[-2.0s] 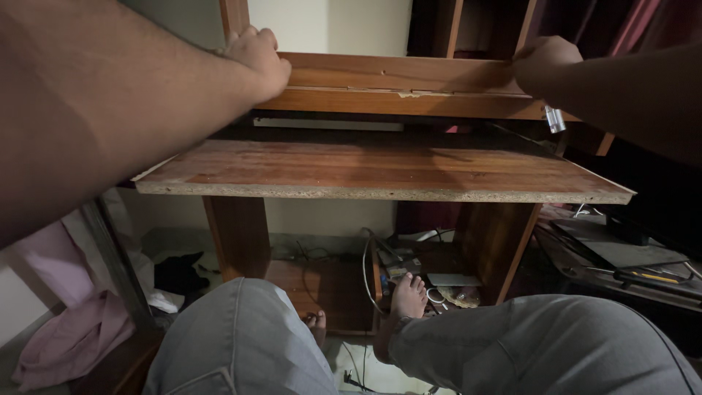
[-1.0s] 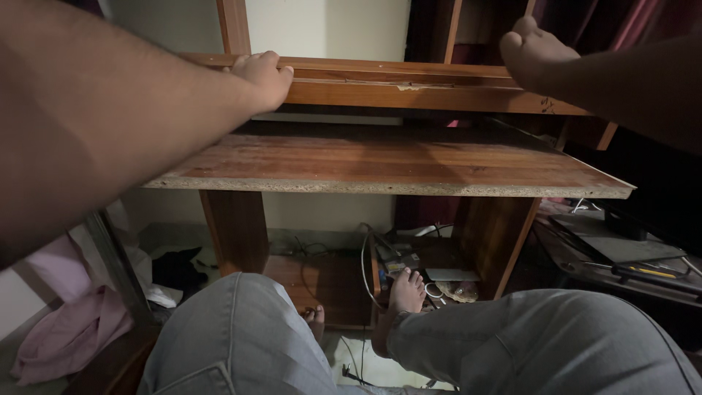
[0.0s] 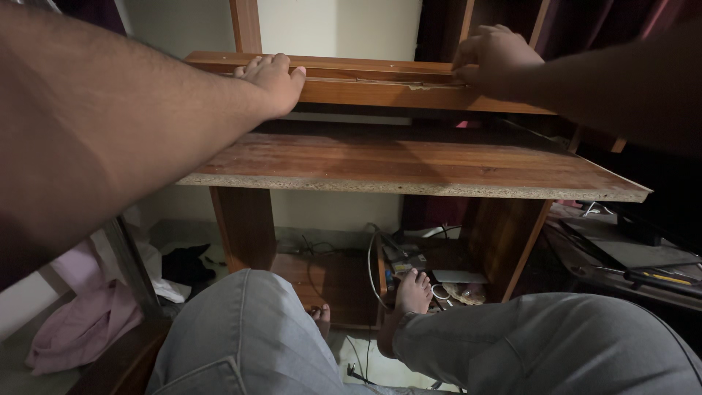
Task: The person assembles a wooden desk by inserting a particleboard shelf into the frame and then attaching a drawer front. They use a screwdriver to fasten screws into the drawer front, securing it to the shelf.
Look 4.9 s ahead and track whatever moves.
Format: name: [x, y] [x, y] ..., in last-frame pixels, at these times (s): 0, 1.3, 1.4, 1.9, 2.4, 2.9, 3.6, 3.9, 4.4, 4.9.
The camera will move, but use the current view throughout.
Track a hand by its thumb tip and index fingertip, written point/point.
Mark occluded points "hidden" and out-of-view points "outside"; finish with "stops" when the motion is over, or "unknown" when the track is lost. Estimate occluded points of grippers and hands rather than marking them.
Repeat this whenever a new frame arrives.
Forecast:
particleboard shelf with wood veneer: [386, 160] [386, 160] [386, 160] [386, 160] [386, 160] [389, 166] [385, 166] [387, 173] [392, 173] [388, 161]
left hand: [301, 71]/[281, 64] [300, 74]/[282, 62] [299, 76]/[282, 64] [244, 98]/[249, 102] [232, 172]/[239, 202] [242, 168]/[242, 185] [239, 173]/[244, 192] [235, 179]/[234, 200] [230, 179]/[230, 200] [237, 164]/[247, 178]
right hand: [456, 76]/[461, 75] [487, 84]/[491, 75] [495, 90]/[500, 82] [565, 167]/[559, 171] [570, 186]/[547, 214] [575, 185]/[552, 196] [563, 184]/[549, 204] [571, 192]/[553, 211] [586, 191]/[567, 214] [569, 176]/[549, 192]

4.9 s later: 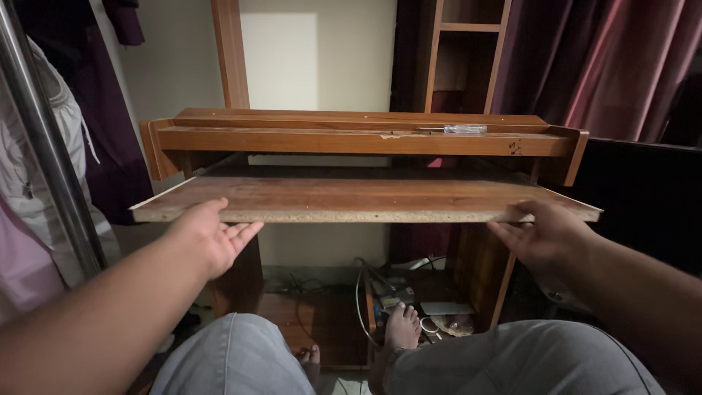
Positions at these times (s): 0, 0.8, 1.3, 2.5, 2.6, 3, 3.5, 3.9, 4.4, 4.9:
particleboard shelf with wood veneer: [365, 194] [364, 191] [362, 189] [366, 192] [367, 192] [374, 200] [376, 204] [372, 207] [371, 220] [377, 256]
left hand: [222, 202]/[232, 215] [230, 195]/[237, 214] [233, 193]/[244, 208] [233, 198]/[244, 210] [231, 199]/[242, 213] [217, 203]/[226, 222] [205, 206]/[212, 226] [205, 213]/[213, 222] [177, 235]/[184, 246] [155, 303]/[166, 294]
right hand: [526, 203]/[512, 217] [516, 195]/[497, 212] [505, 195]/[487, 208] [522, 201]/[505, 214] [527, 202]/[510, 216] [559, 207]/[537, 222] [569, 206]/[548, 231] [575, 213]/[554, 233] [626, 244]/[594, 263] [662, 347]/[688, 306]

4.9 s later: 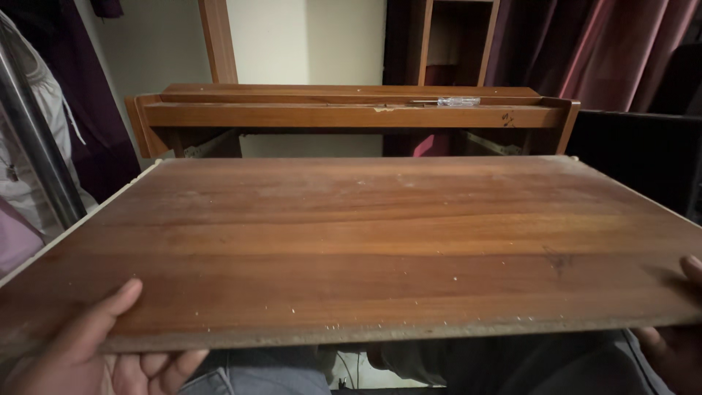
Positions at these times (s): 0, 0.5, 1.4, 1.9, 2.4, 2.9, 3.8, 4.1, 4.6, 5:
particleboard shelf with wood veneer: [367, 233] [369, 205] [364, 237] [363, 218] [360, 82] [357, 84] [358, 80] [358, 84] stops
left hand: [140, 286]/[152, 278] [121, 273]/[154, 259] [107, 262]/[141, 281] [87, 247]/[146, 254] [137, 74]/[164, 94] [186, 72]/[195, 102] [193, 69]/[206, 94] [198, 67]/[210, 89] [204, 65]/[212, 90] [206, 65]/[219, 86]
right hand: [638, 310]/[664, 271] [632, 306]/[646, 277] [644, 298]/[682, 247] [661, 271]/[669, 234] [644, 88]/[595, 109] [557, 74]/[531, 89] [539, 64]/[516, 83] [530, 70]/[510, 90] [526, 63]/[499, 92] [522, 66]/[495, 103]

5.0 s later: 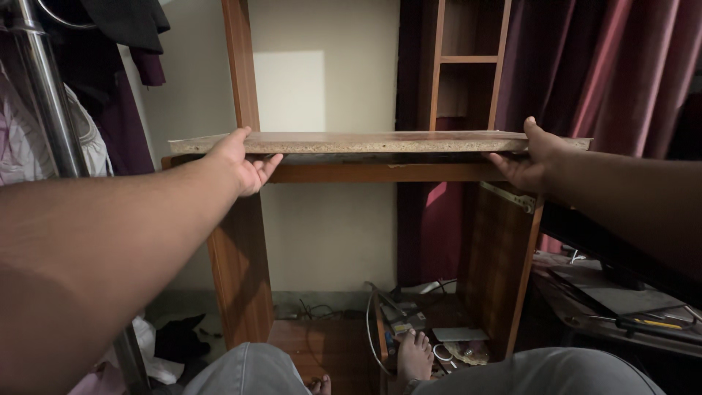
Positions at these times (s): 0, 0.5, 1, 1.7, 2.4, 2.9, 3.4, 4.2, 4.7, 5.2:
left hand: [248, 126]/[257, 143] [243, 120]/[255, 144] [240, 104]/[260, 134] [242, 102]/[250, 142] [242, 101]/[254, 142] [234, 95]/[241, 140] [320, 179]/[304, 184] [441, 151]/[451, 159] [390, 231]/[383, 192] [249, 127]/[247, 146]
right hand: [532, 120]/[510, 153] [532, 125]/[517, 156] [532, 112]/[511, 143] [532, 112]/[514, 140] [538, 113]/[517, 136] [561, 112]/[545, 142] [474, 198]/[485, 192] [404, 198]/[370, 219] [457, 134]/[394, 159] [518, 124]/[497, 154]

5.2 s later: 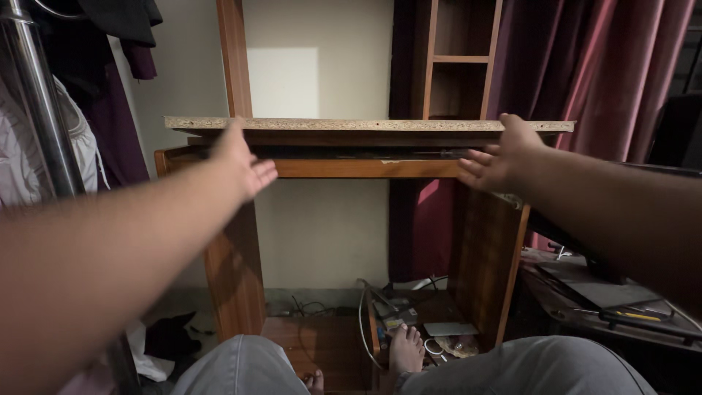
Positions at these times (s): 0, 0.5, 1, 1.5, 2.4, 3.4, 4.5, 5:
particleboard shelf with wood veneer: [371, 127] [374, 127] [374, 132] [374, 137] [380, 129] [371, 107] [368, 208] [368, 229]
left hand: [243, 119]/[241, 140] [232, 112]/[237, 139] [236, 120]/[240, 136] [237, 126]/[247, 137] [242, 119]/[254, 128] [175, 103]/[190, 109] [119, 241]/[156, 244] [139, 258]/[167, 261]
right hand: [510, 119]/[489, 150] [520, 116]/[511, 143] [520, 124]/[515, 148] [520, 133]/[520, 154] [538, 135]/[531, 147] [627, 124]/[609, 141] [643, 274]/[635, 269] [644, 303]/[677, 289]

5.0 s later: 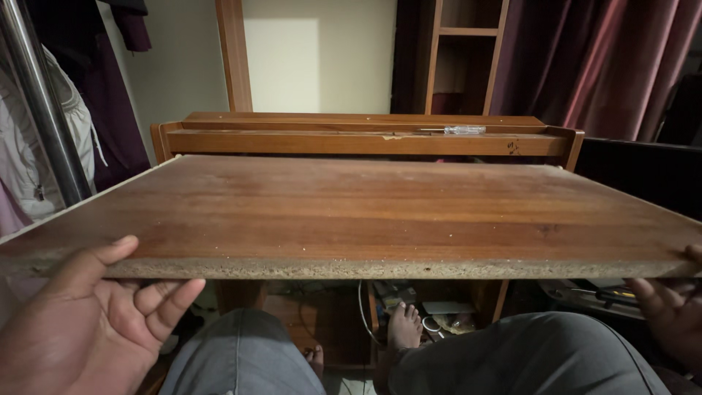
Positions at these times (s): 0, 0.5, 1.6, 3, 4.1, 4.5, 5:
particleboard shelf with wood veneer: [369, 210] [370, 211] [368, 205] [367, 205] [368, 201] [368, 197] [369, 192]
left hand: [129, 240]/[159, 243] [151, 240]/[159, 245] [175, 223]/[182, 225] [189, 217]/[195, 222] [210, 208]/[220, 215] [218, 204]/[227, 211] [228, 196]/[235, 203]
right hand: [639, 282]/[671, 268] [616, 266]/[638, 251] [612, 237]/[614, 253] [588, 215]/[576, 237] [557, 211]/[543, 229] [542, 203]/[533, 218] [531, 199]/[520, 211]

